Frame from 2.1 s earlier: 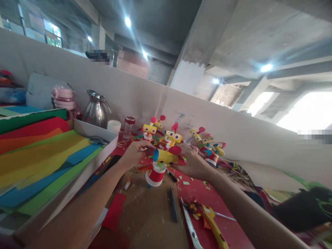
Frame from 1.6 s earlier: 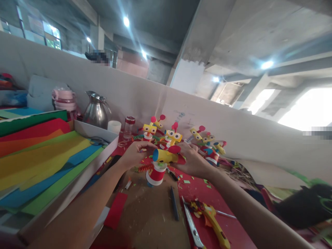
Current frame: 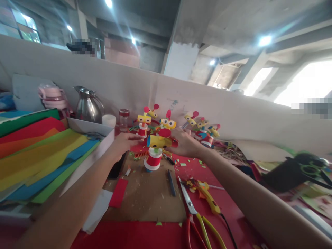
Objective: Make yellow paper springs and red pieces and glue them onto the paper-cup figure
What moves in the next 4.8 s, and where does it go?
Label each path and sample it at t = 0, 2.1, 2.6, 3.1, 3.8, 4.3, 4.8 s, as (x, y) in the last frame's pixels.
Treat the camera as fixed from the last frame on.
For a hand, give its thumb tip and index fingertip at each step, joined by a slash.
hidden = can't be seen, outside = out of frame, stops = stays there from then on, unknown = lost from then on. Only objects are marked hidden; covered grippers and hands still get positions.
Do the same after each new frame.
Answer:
right hand: (166, 147)/(164, 141) (187, 152)/(186, 139) (164, 160)/(167, 147) (160, 159)/(160, 148) (158, 160)/(157, 151) (155, 158)/(156, 151) (156, 155)/(155, 149)

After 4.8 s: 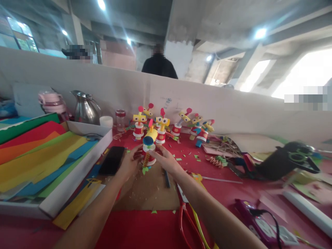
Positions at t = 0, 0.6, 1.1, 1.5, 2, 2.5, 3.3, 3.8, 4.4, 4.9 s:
yellow hot glue gun: (198, 179) (198, 179) (198, 179) (198, 179) (198, 179) (198, 179) (199, 181) (205, 171) (193, 165) (187, 163)
left hand: (147, 155)/(146, 145) (141, 150)/(143, 141) (153, 143)/(147, 133) (154, 142)/(151, 133) (154, 143)/(150, 134) stops
right hand: (150, 150)/(149, 145) (151, 157)/(154, 146) (153, 160)/(155, 148) (167, 136)/(165, 136) (162, 135)/(159, 139) (186, 143)/(182, 152) (195, 185)/(200, 186) (200, 178)/(199, 176) (179, 169)/(182, 164) (174, 166)/(177, 158)

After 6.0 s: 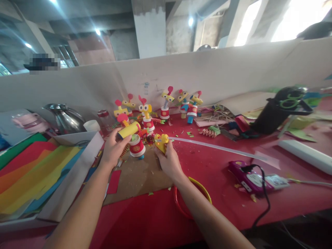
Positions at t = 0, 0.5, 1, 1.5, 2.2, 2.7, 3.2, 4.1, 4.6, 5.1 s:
yellow hot glue gun: (162, 142) (162, 143) (172, 141) (181, 146) (183, 149) stops
right hand: (156, 148)/(160, 143) (157, 149)/(161, 144) (167, 144)/(169, 144) (178, 149)/(180, 150) (144, 141)/(145, 141) (142, 140)/(144, 141) (144, 141)/(146, 141) (146, 146)/(142, 140) (147, 147)/(144, 141) (146, 149)/(143, 140)

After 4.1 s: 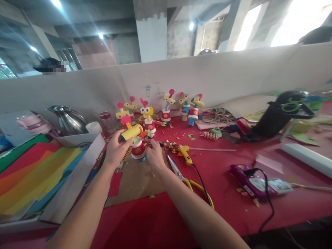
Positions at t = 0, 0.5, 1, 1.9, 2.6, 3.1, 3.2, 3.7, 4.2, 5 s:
left hand: (134, 137)/(128, 130) (133, 137)/(128, 130) (133, 138)/(127, 130) (131, 138)/(123, 127) (124, 152)/(120, 144) (140, 152)/(134, 142) (140, 151)/(133, 142) (140, 150)/(133, 143) (138, 150)/(132, 142) (133, 160)/(132, 146)
right hand: (148, 148)/(143, 142) (149, 149)/(145, 143) (147, 151)/(145, 142) (134, 154)/(146, 138) (136, 157)/(143, 138) (135, 154)/(133, 140) (142, 149)/(139, 136) (143, 123)/(145, 122) (161, 130)/(161, 138) (136, 163)/(138, 151)

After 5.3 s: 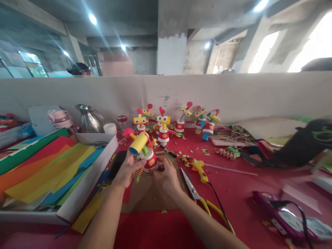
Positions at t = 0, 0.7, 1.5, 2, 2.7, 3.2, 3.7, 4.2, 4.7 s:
left hand: (145, 159)/(142, 144) (153, 153)/(148, 141) (154, 155)/(147, 142) (155, 155)/(148, 141) (154, 155)/(148, 144) (154, 156)/(147, 144) (153, 157)/(146, 142) (149, 150)/(143, 139) (150, 149)/(145, 140)
right hand: (153, 171)/(155, 159) (162, 149)/(159, 144) (158, 148)/(160, 149) (157, 149)/(158, 146) (158, 153)/(156, 152) (159, 150)/(155, 147) (151, 136)/(148, 133) (155, 137)/(153, 132) (156, 150)/(158, 152)

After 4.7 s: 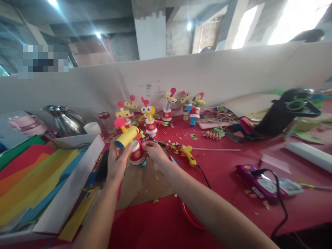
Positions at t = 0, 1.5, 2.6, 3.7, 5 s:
left hand: (131, 143)/(125, 135) (130, 142)/(124, 135) (129, 143)/(124, 136) (125, 151)/(121, 144) (140, 160)/(133, 151)
right hand: (140, 143)/(143, 145) (142, 144)/(142, 143) (140, 148)/(142, 145) (137, 161)/(138, 146) (165, 129)/(165, 135)

